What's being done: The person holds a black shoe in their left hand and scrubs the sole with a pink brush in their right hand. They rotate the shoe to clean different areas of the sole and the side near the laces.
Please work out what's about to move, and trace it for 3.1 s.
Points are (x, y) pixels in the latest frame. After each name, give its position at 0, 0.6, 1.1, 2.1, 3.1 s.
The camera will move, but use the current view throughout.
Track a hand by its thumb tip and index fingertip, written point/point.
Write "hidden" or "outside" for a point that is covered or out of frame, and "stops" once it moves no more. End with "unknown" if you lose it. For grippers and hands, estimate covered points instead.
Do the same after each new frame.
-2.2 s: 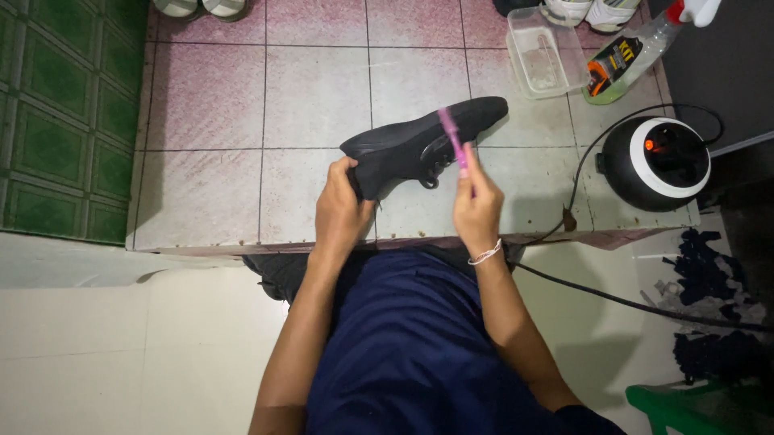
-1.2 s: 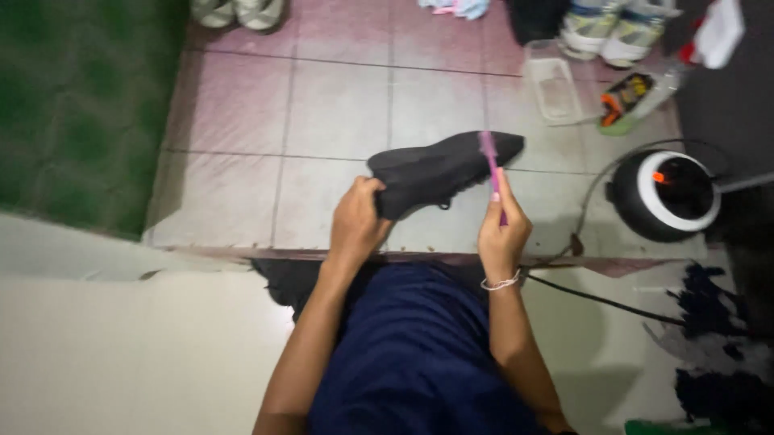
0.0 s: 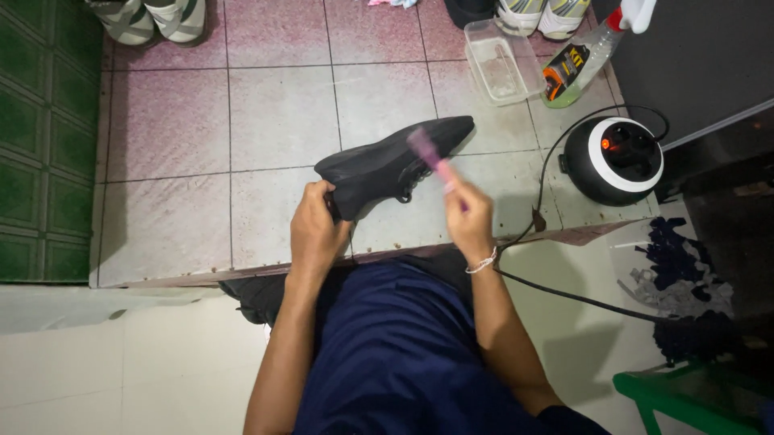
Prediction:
pink toothbrush: (438, 163) (456, 153) (451, 151) (452, 153) (424, 161)
right hand: (451, 190)/(443, 171) (463, 182)/(460, 161) (459, 184)/(456, 161) (460, 181)/(456, 157) (438, 182)/(428, 162)

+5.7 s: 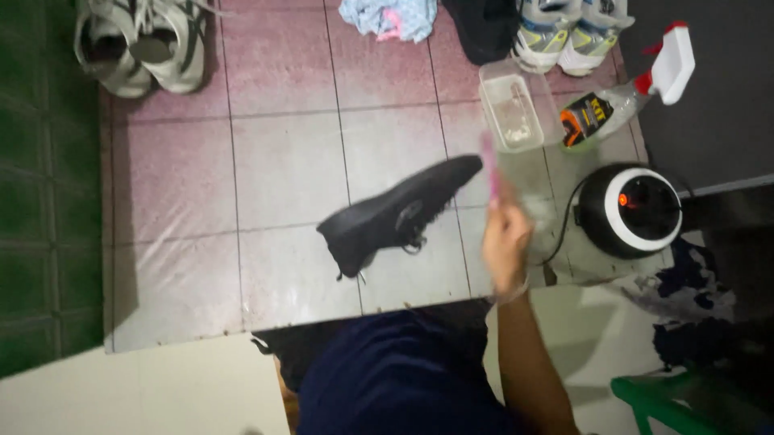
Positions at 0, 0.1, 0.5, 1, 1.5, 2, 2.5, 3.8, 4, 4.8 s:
black sneaker: (393, 214) (393, 214) (393, 214) (399, 220) (397, 216) (397, 218) (397, 218) (363, 97) (372, 97) (372, 98)
pink toothbrush: (491, 167) (527, 135) (528, 120) (451, 203) (440, 213) (446, 213) (450, 209) (386, 102) (389, 101) (402, 90)
right hand: (496, 203)/(499, 176) (524, 176)/(529, 151) (530, 152)/(527, 128) (472, 221)/(464, 197) (450, 239)/(447, 217) (457, 236)/(452, 211) (460, 239)/(453, 212) (410, 130)/(400, 105) (413, 124)/(401, 101) (414, 118)/(406, 94)

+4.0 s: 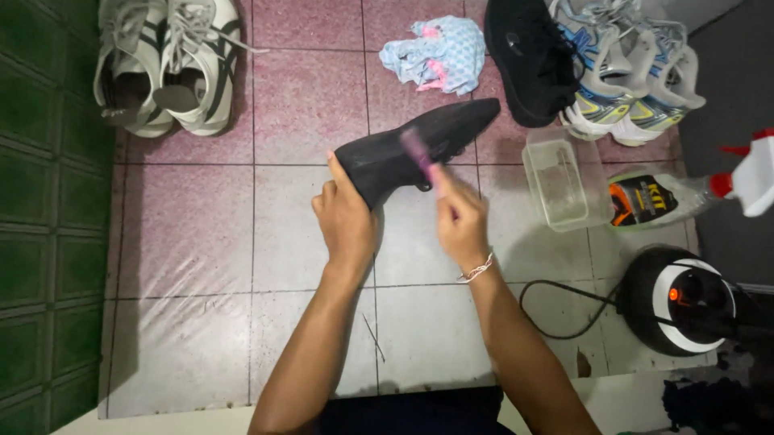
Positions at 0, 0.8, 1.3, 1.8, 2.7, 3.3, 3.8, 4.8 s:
pink toothbrush: (427, 163) (443, 154) (447, 152) (439, 156) (443, 155) (439, 153) (451, 141) (443, 144)
left hand: (360, 206)/(327, 157) (373, 204)/(329, 156) (376, 203)/(331, 161) (371, 201)/(329, 158) stops
right hand: (451, 189)/(442, 166) (453, 184)/(448, 160) (454, 186)/(447, 163) (451, 183)/(447, 159) (453, 180)/(447, 155) (450, 175)/(446, 151) (460, 170)/(457, 147) (454, 172)/(449, 148)

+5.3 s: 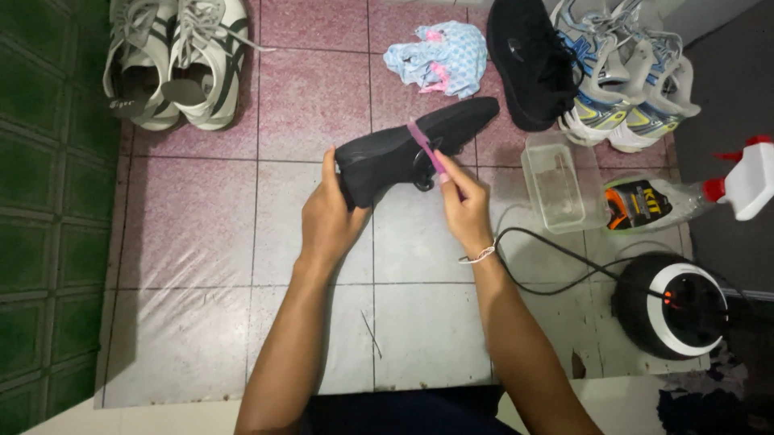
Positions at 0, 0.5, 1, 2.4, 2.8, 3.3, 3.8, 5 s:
pink toothbrush: (431, 152) (430, 156) (459, 141) (468, 135) (454, 142) (420, 162) (437, 147) (447, 144)
right hand: (449, 175)/(443, 152) (442, 180)/(434, 158) (463, 175)/(460, 149) (468, 169)/(467, 142) (461, 171)/(459, 147) (435, 182)/(424, 159) (454, 174)/(448, 148) (456, 178)/(448, 153)

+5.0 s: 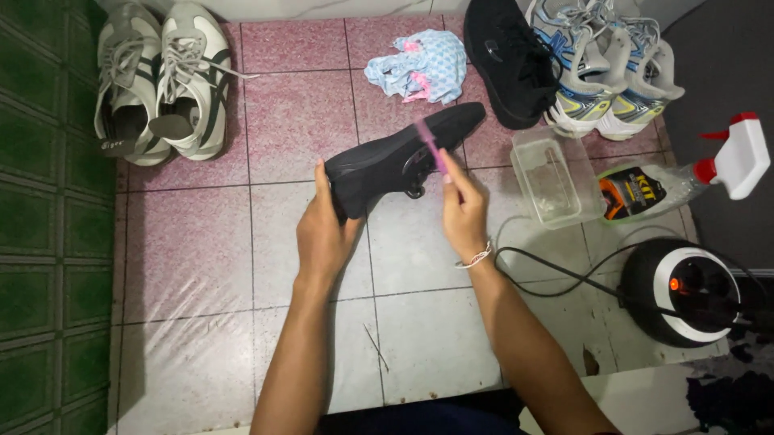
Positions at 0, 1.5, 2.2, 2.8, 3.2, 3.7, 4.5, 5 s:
black sneaker: (397, 158) (398, 161) (397, 164) (399, 165) (398, 173) (409, 235) (411, 261) (412, 256)
pink toothbrush: (434, 151) (375, 192) (444, 154) (443, 155) (555, 183) (510, 225) (482, 254) (487, 253)
left hand: (356, 211)/(317, 161) (360, 209)/(322, 164) (356, 208)/(324, 165) (356, 213)/(324, 168) (352, 226)/(322, 174) (359, 285)/(331, 236) (366, 303)/(334, 264) (367, 302)/(333, 263)
right hand: (447, 184)/(436, 160) (411, 212)/(391, 194) (456, 187)/(445, 164) (459, 189)/(451, 162) (549, 219)/(554, 193) (524, 249)/(523, 228) (479, 280)/(477, 259) (487, 279)/(486, 257)

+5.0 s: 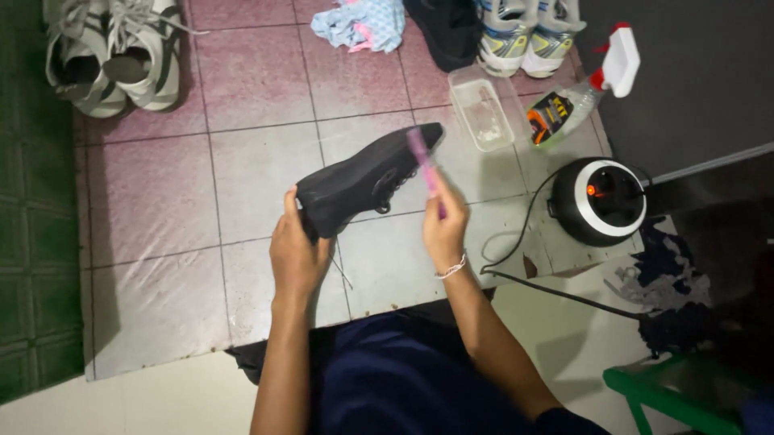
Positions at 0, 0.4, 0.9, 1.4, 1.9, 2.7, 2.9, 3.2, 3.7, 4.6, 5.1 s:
pink toothbrush: (427, 167) (426, 168) (418, 167) (507, 137) (378, 201) (416, 178) (406, 181) (422, 173) (402, 180) (392, 186) (379, 191)
right hand: (430, 191)/(426, 169) (428, 197)/(418, 177) (428, 195)/(423, 175) (508, 161)/(507, 141) (415, 211)/(404, 196) (419, 206)/(415, 186) (416, 208)/(411, 188) (420, 202)/(417, 181) (409, 209)/(400, 188) (405, 221)/(393, 205) (394, 218)/(381, 201)

